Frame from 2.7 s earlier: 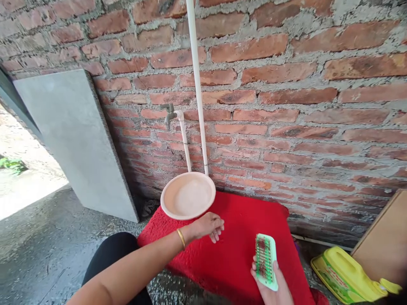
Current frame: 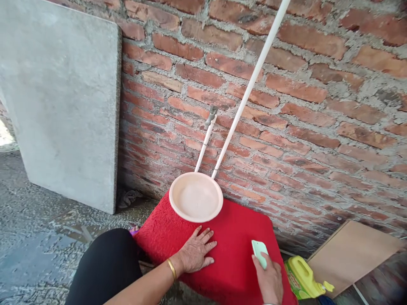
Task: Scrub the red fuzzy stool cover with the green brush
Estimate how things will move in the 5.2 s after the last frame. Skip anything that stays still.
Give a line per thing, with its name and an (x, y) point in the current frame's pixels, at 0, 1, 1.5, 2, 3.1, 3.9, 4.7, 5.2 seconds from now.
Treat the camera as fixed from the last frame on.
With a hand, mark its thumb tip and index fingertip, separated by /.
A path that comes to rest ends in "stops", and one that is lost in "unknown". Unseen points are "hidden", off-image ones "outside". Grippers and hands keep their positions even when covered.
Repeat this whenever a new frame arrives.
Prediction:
green scrub brush: (260, 254) (229, 250) (220, 243) (237, 253) (232, 258) (252, 261) (245, 255) (262, 262)
left hand: (213, 263)/(217, 243) (214, 263)/(217, 242) (205, 251)/(205, 232) (201, 252)/(202, 231) (194, 250)/(198, 231) (190, 248)/(196, 230) unknown
right hand: (256, 253)/(260, 251) (226, 256)/(227, 249) (217, 249)/(219, 243) (233, 257)/(236, 251) (228, 266)/(231, 258) (247, 262)/(250, 258) (236, 263)/(245, 258) (254, 270)/(259, 263)

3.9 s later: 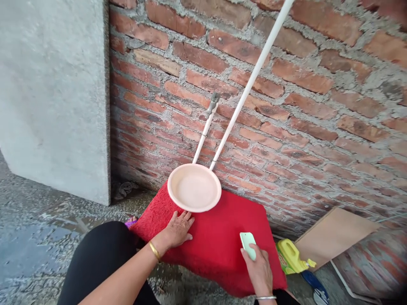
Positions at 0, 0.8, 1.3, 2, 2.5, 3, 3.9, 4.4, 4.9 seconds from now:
green scrub brush: (249, 246) (242, 241) (259, 247) (223, 226) (213, 227) (282, 259) (276, 266) (280, 266) (275, 248)
right hand: (244, 247)/(247, 243) (234, 249)/(243, 243) (251, 254)/(256, 248) (221, 233)/(223, 227) (210, 236)/(212, 222) (278, 258)/(284, 255) (268, 269)/(271, 260) (273, 267)/(277, 258) (265, 245)/(267, 240)

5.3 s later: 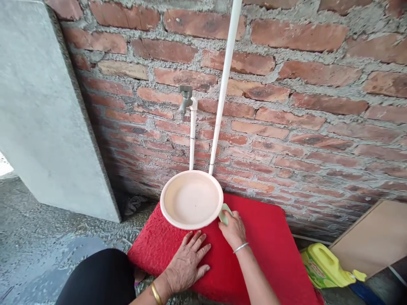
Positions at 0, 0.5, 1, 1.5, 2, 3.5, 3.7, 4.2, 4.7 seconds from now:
green scrub brush: (225, 214) (272, 222) (258, 217) (232, 205) (251, 208) (229, 211) (238, 215) (232, 219) (305, 257)
right hand: (224, 223)/(223, 212) (264, 223)/(270, 219) (254, 222)/(257, 215) (229, 210)/(231, 204) (249, 213)/(250, 206) (228, 218)/(229, 210) (235, 222)/(237, 214) (230, 225)/(232, 218) (295, 255)/(297, 253)

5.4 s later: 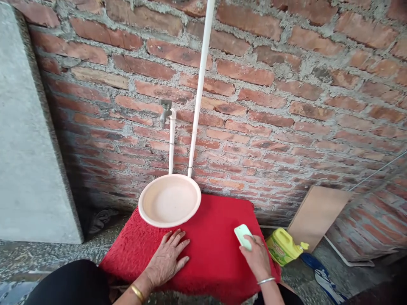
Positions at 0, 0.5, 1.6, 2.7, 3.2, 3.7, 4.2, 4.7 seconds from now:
green scrub brush: (244, 237) hidden (271, 249) (194, 258) (163, 261) (179, 254) (211, 258) (191, 245)
left hand: (185, 257)/(190, 242) (184, 256)/(188, 242) (179, 253)/(185, 240) (171, 236)/(176, 237) (137, 242)/(140, 234) (141, 240)/(140, 233) (145, 229)/(136, 222) (144, 235)/(141, 228)

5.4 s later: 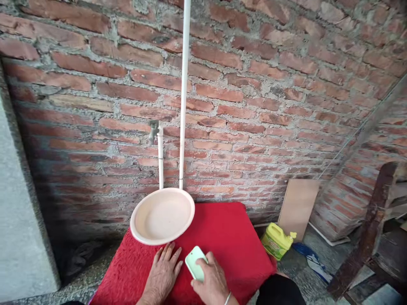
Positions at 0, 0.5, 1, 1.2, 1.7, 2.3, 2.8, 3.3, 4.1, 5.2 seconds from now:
green scrub brush: (196, 263) (260, 261) (244, 270) (277, 273) (245, 270) (211, 269) (268, 257) (221, 252) (205, 251) (273, 257)
right hand: (199, 284)/(197, 266) (257, 270)/(256, 260) (248, 289)/(243, 274) (276, 282)/(275, 270) (250, 287)/(245, 272) (215, 287)/(211, 272) (266, 264)/(266, 256) (225, 266)/(221, 255) (209, 265)/(206, 254) (269, 262)/(270, 256)

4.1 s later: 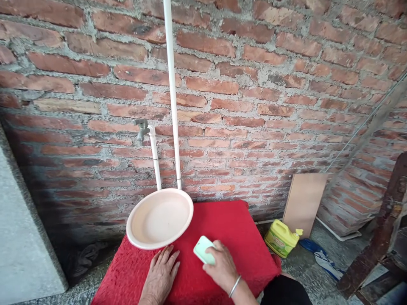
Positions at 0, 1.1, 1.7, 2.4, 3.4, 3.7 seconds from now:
green scrub brush: (205, 252) (277, 257) (233, 262) (220, 232) (204, 214) (228, 212)
right hand: (210, 266)/(207, 254) (273, 262)/(274, 255) (237, 279)/(232, 267) (221, 242)/(219, 235) (206, 223)/(204, 217) (229, 218)/(228, 214)

